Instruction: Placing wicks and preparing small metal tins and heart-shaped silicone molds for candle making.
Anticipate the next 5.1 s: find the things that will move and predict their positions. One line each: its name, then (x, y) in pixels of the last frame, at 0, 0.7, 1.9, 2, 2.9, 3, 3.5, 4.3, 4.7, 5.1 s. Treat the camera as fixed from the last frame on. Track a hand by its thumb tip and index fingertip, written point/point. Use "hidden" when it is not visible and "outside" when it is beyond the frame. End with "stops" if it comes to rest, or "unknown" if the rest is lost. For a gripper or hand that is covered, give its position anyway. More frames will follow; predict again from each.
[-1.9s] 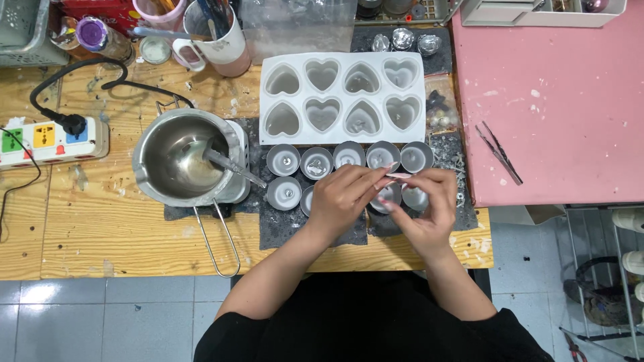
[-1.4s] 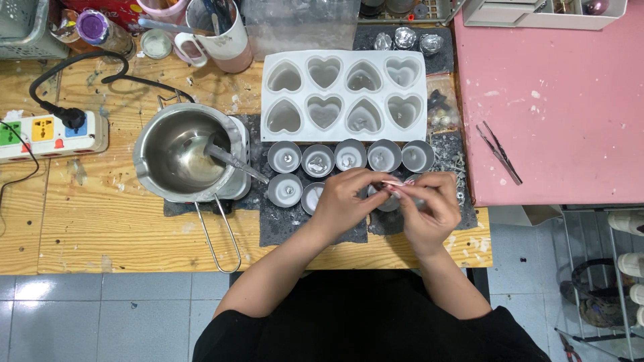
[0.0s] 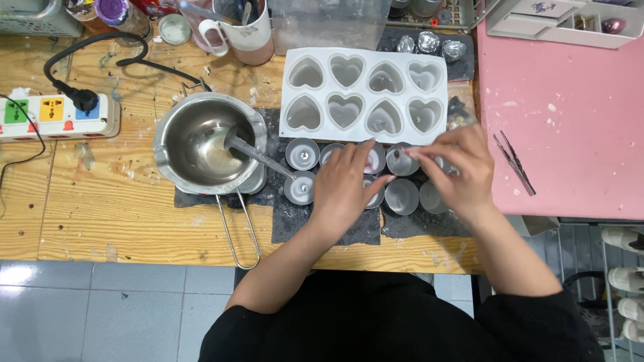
short white wick with metal tab: (399, 153) (343, 113) (344, 113) (344, 112) (343, 110) (350, 112) stops
short white wick with metal tab: hidden hidden hidden hidden hidden hidden (501, 111) (499, 140) (498, 152) (463, 175)
left hand: (390, 179)/(372, 140) (370, 160)/(357, 141) (373, 160)/(358, 139) (373, 160)/(358, 138) (374, 160)/(360, 140) (374, 161)/(360, 140) (371, 153)/(353, 122) (433, 203)/(439, 175) (440, 192)/(452, 167) (460, 197)/(450, 186)
right hand: (413, 155)/(417, 146) (350, 114)/(353, 110) (348, 117)/(354, 110) (348, 116)/(354, 111) (351, 111)/(356, 107) (358, 103)/(361, 101) (520, 116)/(519, 119) (464, 182)/(474, 171) (491, 175)/(502, 159) (467, 189)/(468, 181)

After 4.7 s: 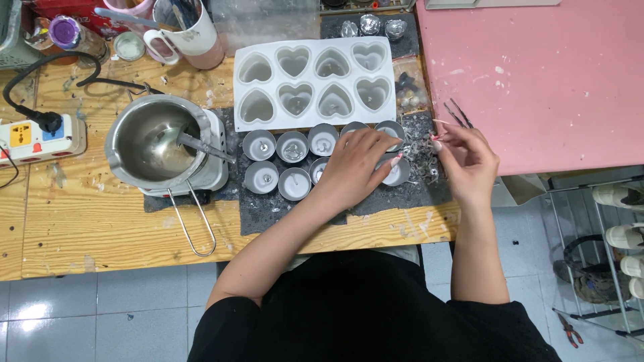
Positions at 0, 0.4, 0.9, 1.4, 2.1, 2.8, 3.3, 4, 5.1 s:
short white wick with metal tab: (441, 123) (405, 146) (387, 160) (382, 160) (387, 149) (363, 143) (348, 141) (330, 134) (330, 92)
left hand: (390, 166)/(396, 141) (402, 166)/(393, 157) (383, 160)/(381, 166) (379, 158)/(372, 160) (376, 157)/(383, 144) (366, 155)/(352, 128) (347, 151)/(334, 119) (332, 144)/(314, 108) (322, 141)/(308, 116)
right hand: (438, 145)/(445, 128) (415, 160)/(413, 152) (392, 167)/(400, 157) (388, 169)/(391, 158) (402, 157)/(383, 158) (377, 146)/(379, 137) (363, 142)/(363, 134) (348, 133)/(344, 122) (342, 92)/(341, 82)

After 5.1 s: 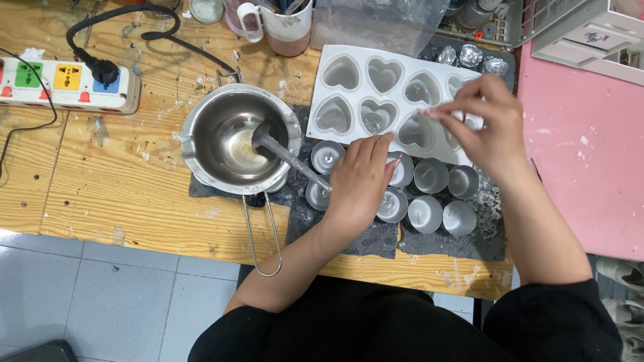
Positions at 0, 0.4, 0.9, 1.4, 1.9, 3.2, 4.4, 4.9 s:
short white wick with metal tab: (420, 113) (384, 75) (378, 74) (378, 76) (377, 73) (379, 73) (388, 79) (388, 79)
short white wick with metal tab: hidden hidden hidden hidden hidden hidden (501, 194) (498, 215)
left hand: (396, 164)/(390, 134) (395, 168)/(392, 149) (395, 168)/(392, 150) (395, 166)/(392, 148) (396, 167)/(392, 149) (397, 168)/(394, 149) (453, 216)/(466, 191) (480, 246)/(488, 208)
right hand: (432, 117)/(437, 107) (391, 77)/(397, 73) (385, 76)/(389, 73) (383, 77)/(389, 76) (379, 75)/(384, 73) (386, 73)/(386, 70) (501, 201)/(506, 194) (500, 223)/(510, 217)

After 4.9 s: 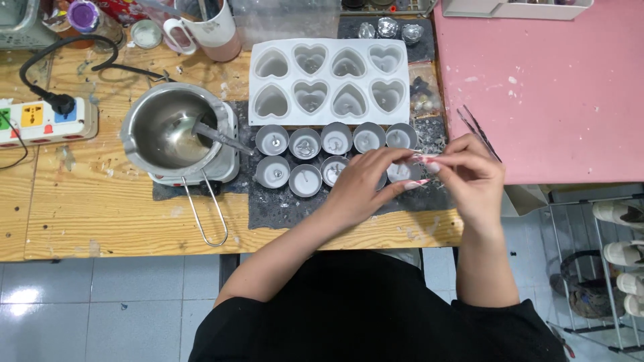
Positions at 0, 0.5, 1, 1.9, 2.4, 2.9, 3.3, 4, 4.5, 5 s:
short white wick with metal tab: (423, 158) (371, 161) (338, 157) (301, 115) (288, 132) (314, 143) (312, 142) (268, 67) stops
left hand: (411, 187)/(409, 152) (358, 169)/(369, 164) (336, 160)/(338, 165) (325, 158)/(317, 139) (311, 154)/(298, 137) (326, 162)/(317, 146) (323, 157)/(317, 140) (333, 166)/(316, 139) stops
right hand: (431, 167)/(435, 158) (385, 168)/(389, 159) (358, 165)/(361, 156) (323, 115)/(323, 108) (310, 129)/(309, 121) (338, 142)/(333, 133) (337, 144)/(329, 132) (282, 70)/(284, 65) (279, 69)/(279, 65) (279, 69)/(278, 64)

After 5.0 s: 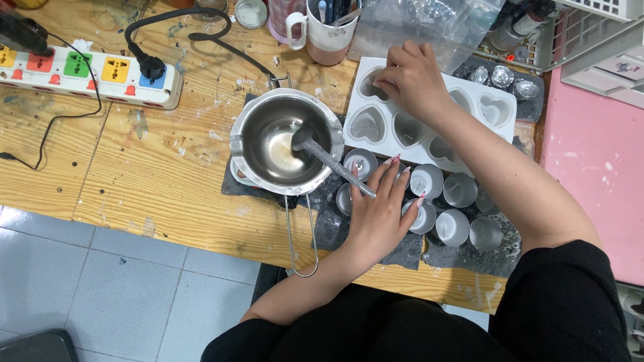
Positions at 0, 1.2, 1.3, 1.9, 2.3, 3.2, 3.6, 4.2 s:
short white wick with metal tab: (375, 85) (390, 99) stops
short white wick with metal tab: hidden hidden hidden hidden (511, 250) (528, 262) (521, 258) (525, 254)
left hand: (416, 205)/(403, 173) (413, 201)/(405, 171) (413, 200)/(406, 172) (463, 253)/(470, 231) (470, 277)/(488, 264) (523, 274)/(518, 249) (519, 256)/(507, 245) (521, 265)/(507, 253)
right hand: (380, 86)/(382, 82) (532, 156)/(538, 159) (563, 185)/(573, 193) (507, 256)/(526, 241) (508, 255)/(516, 250) (532, 261)/(536, 259) (527, 266)/(536, 258) (525, 259)/(523, 261)

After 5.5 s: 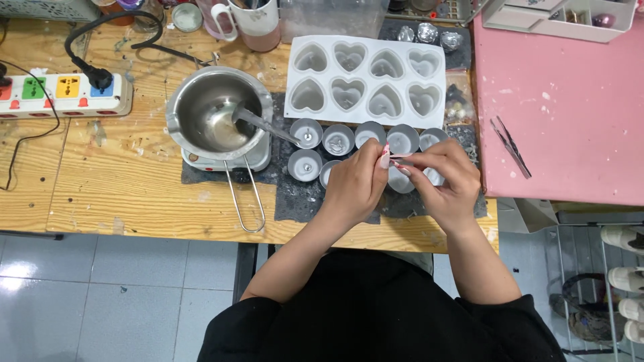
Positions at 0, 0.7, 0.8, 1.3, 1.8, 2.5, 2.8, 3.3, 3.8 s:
short white wick with metal tab: (395, 158) (383, 152) (383, 151) (385, 150) (381, 151) (369, 128) (315, 98) (301, 96) (300, 97)
left hand: (387, 158)/(380, 157) (379, 152)/(370, 151) (378, 152)/(370, 151) (377, 154)/(369, 150) (375, 153)/(368, 151) (355, 165)/(357, 161) (361, 180)/(360, 173) (365, 183)/(364, 176) (366, 184)/(367, 176)
right hand: (404, 168)/(409, 155) (392, 157)/(393, 155) (392, 155)/(393, 155) (398, 153)/(399, 148) (390, 155)/(396, 147) (381, 132)/(380, 125) (323, 100)/(323, 94) (308, 99)/(310, 93) (306, 100)/(312, 95)

